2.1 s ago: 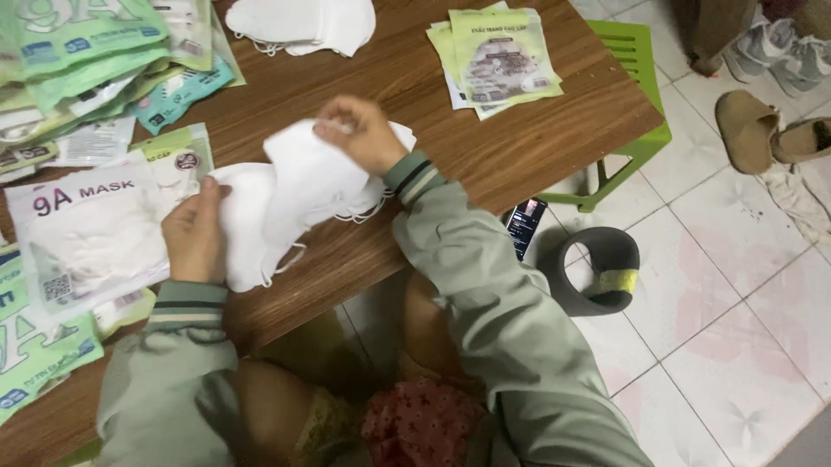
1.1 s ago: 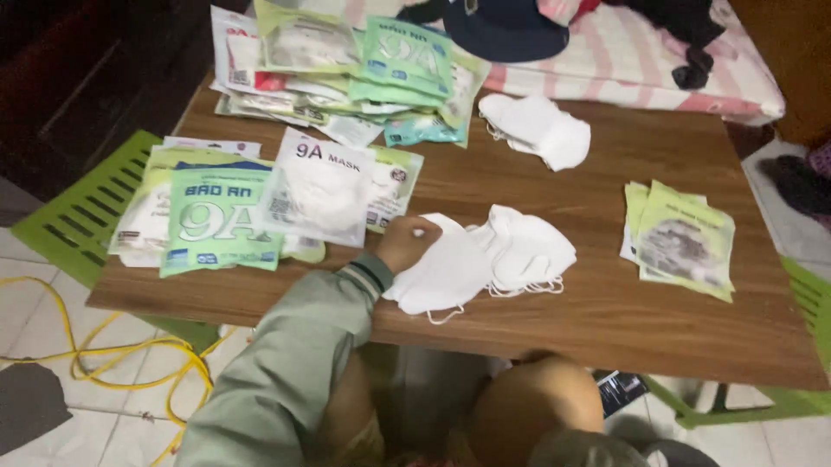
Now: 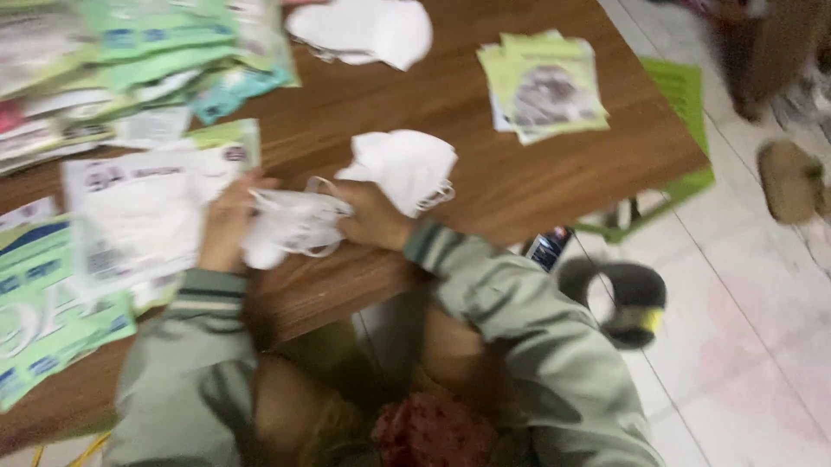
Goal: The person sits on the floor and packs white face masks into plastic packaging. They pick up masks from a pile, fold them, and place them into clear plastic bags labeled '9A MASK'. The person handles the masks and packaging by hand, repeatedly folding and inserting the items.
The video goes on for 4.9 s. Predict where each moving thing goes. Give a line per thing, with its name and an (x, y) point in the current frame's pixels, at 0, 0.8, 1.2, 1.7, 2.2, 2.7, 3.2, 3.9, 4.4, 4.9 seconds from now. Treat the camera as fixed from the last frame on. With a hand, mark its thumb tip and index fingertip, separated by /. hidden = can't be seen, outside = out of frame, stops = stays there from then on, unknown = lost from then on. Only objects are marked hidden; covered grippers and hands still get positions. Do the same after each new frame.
stack of white face masks: (292, 223) (294, 206) (298, 197) (308, 203) (315, 200) (312, 202) (298, 189) (286, 186) stops
left hand: (261, 185)/(277, 192) (258, 183)/(284, 199) (264, 182)/(280, 197) (285, 194)/(295, 188) (319, 209)/(306, 172) (317, 203)/(309, 200) (316, 182)/(297, 173) (245, 157)/(274, 151) (232, 161)/(267, 148) (233, 165)/(269, 151)
right hand: (333, 220)/(314, 191) (301, 241)/(306, 179) (311, 226)/(314, 175) (317, 223)/(314, 185) (330, 215)/(332, 206) (313, 217)/(325, 177) (320, 194)/(327, 161) (343, 177)/(334, 145) (344, 186)/(337, 179) (337, 187)/(335, 148)

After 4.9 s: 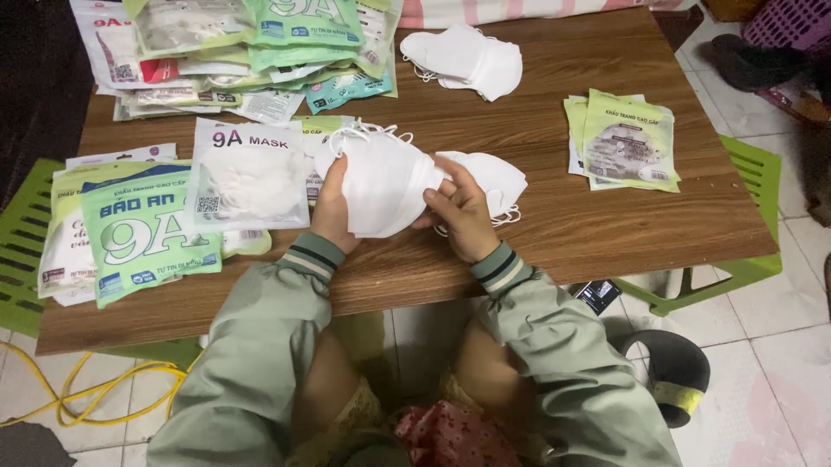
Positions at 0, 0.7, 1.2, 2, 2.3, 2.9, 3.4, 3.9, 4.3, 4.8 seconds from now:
left hand: (347, 153)/(373, 149) (348, 154)/(376, 151) (350, 153)/(375, 151) (352, 153)/(380, 148) (349, 153)/(376, 150) (352, 155)/(377, 150) (354, 157)/(372, 148) (355, 160)/(370, 146) (353, 157)/(371, 147) (401, 192)/(379, 156)
right hand: (426, 191)/(430, 158) (429, 190)/(434, 155) (434, 185)/(424, 174) (424, 197)/(422, 175) (425, 196)/(423, 174) (441, 186)/(428, 171) (442, 184)/(432, 168) (444, 183)/(433, 167) (439, 183)/(431, 162) (426, 198)/(439, 159)

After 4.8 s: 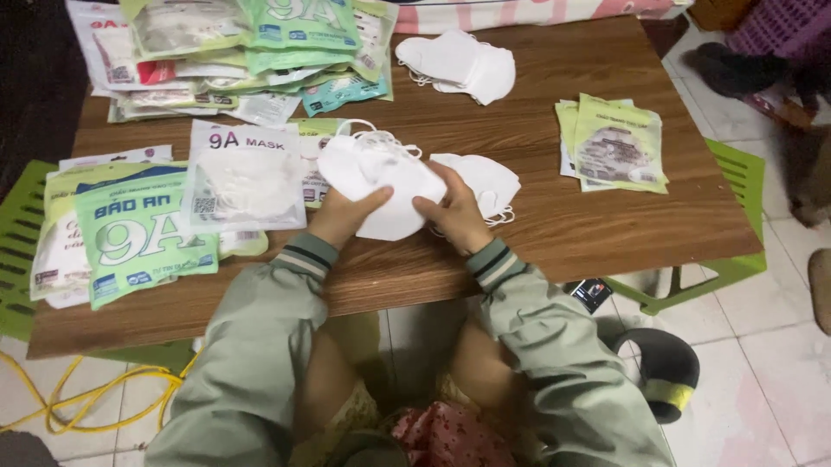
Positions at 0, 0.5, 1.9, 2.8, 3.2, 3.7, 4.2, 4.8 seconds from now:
stack of white face masks: (379, 184) (388, 205) (379, 215) (362, 232) (369, 231) (354, 229) (285, 214) (292, 211)
bunch of empty light green mask bags: (615, 143) (615, 143) (615, 143) (615, 143) (615, 143) (616, 143) (480, 191) (578, 228)
left hand: (396, 190)/(374, 156) (430, 238)/(418, 214) (407, 243)/(405, 228) (369, 248)/(379, 239) (380, 244)/(374, 234) (381, 235)/(358, 221) (326, 220)/(309, 213) (317, 216)/(304, 211)
right hand: (421, 197)/(434, 159) (405, 220)/(415, 183) (517, 165)/(522, 146) (574, 181)/(586, 172) (582, 177)/(591, 174) (591, 168)/(600, 169) (480, 180)/(482, 176) (521, 205)/(526, 200)

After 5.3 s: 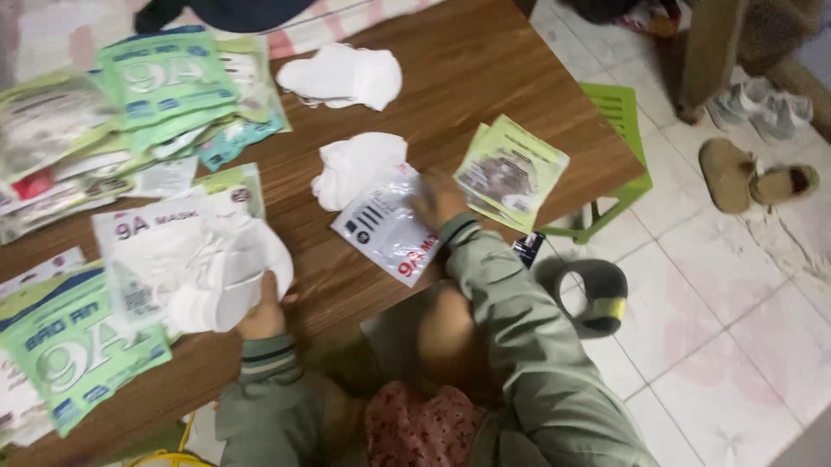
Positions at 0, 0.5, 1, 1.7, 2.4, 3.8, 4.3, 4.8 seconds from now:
stack of white face masks: (231, 275) (235, 275) (266, 272) (341, 229) (332, 243) (330, 261) (333, 268) (343, 287)
clear 9A MASK bag with red lettering: (392, 227) (358, 248) (341, 262) (305, 282) (305, 268) (286, 286) (282, 283) (309, 272)
left hand: (278, 269)/(253, 269) (280, 270)/(271, 274) (321, 266)/(279, 268) (364, 271)/(352, 255) (376, 270)/(360, 257) (314, 266)/(316, 268) (287, 278)/(282, 273) (329, 290)/(325, 277)
right hand: (410, 197)/(421, 177) (389, 234)/(400, 218) (352, 229)/(361, 206) (364, 222)/(362, 222) (352, 237)/(350, 233) (352, 250)/(348, 237) (362, 260)/(345, 236) (347, 285)/(341, 267)

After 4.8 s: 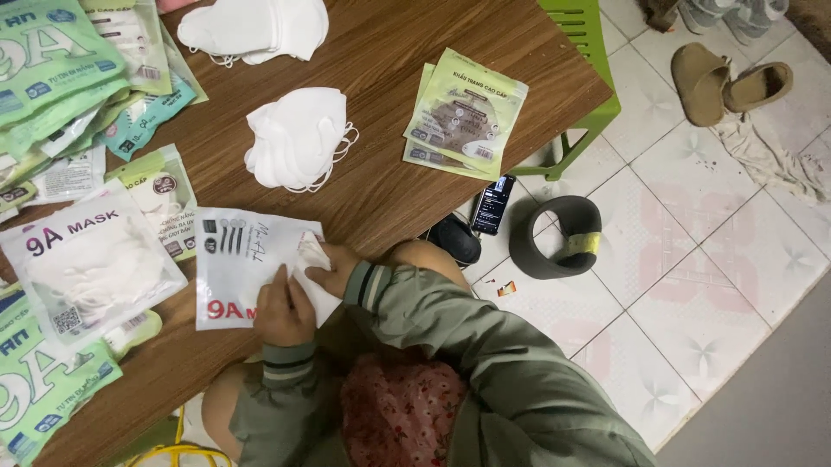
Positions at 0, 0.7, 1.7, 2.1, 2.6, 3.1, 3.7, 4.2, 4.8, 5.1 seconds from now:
stack of white face masks: (306, 270) (281, 263) (275, 310) (240, 308) hidden hidden hidden hidden hidden hidden
clear 9A MASK bag with red lettering: (257, 267) (270, 264) (273, 316) (238, 313) (15, 313) (50, 316) stops
white face mask: hidden hidden hidden hidden hidden (303, 144) (251, 207) (250, 229) (245, 224) (232, 221)
left hand: (288, 279)/(282, 266) (310, 287)/(309, 269) (247, 338)/(234, 322) (224, 333)/(208, 325) (36, 371)/outside (165, 279)/(111, 249) (226, 218)/(231, 228) (216, 223)/(218, 226) (205, 223)/(211, 223) (194, 229)/(199, 226)
right hand: (310, 268)/(302, 249) (313, 277)/(322, 266) (290, 263)/(282, 248) (278, 279)/(269, 243) (298, 193)/(295, 179) (314, 171)/(303, 160) (250, 257)/(246, 254) (262, 203)/(257, 195) (295, 157)/(297, 156) (277, 196)/(291, 199)

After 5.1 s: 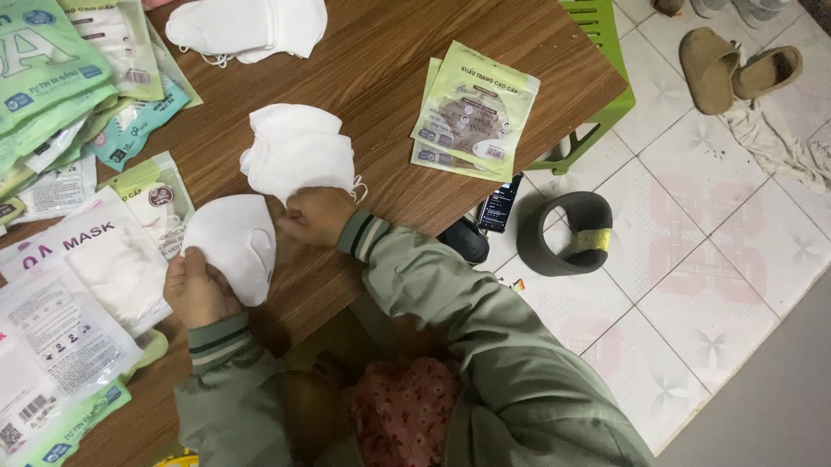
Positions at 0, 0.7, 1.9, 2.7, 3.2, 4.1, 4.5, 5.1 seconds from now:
white face mask: (303, 166) (302, 186) (290, 206) (281, 246) (268, 249) (252, 250) hidden hidden
white face mask: hidden hidden hidden hidden (289, 174) (286, 171) (270, 249) (251, 250)
left hand: (194, 255)/(200, 252) (194, 252)/(197, 247) (197, 247)/(196, 243) (231, 243)/(238, 237) (222, 242)/(228, 239) (219, 254)/(217, 239) (228, 239)/(231, 233) (211, 245)/(212, 245)
right hand: (281, 219)/(295, 220) (308, 199)/(313, 157) (304, 159)/(303, 149) (285, 202)/(285, 195) (291, 183)/(296, 166) (314, 146)/(310, 135) (275, 207)/(272, 197) (308, 181)/(309, 138)

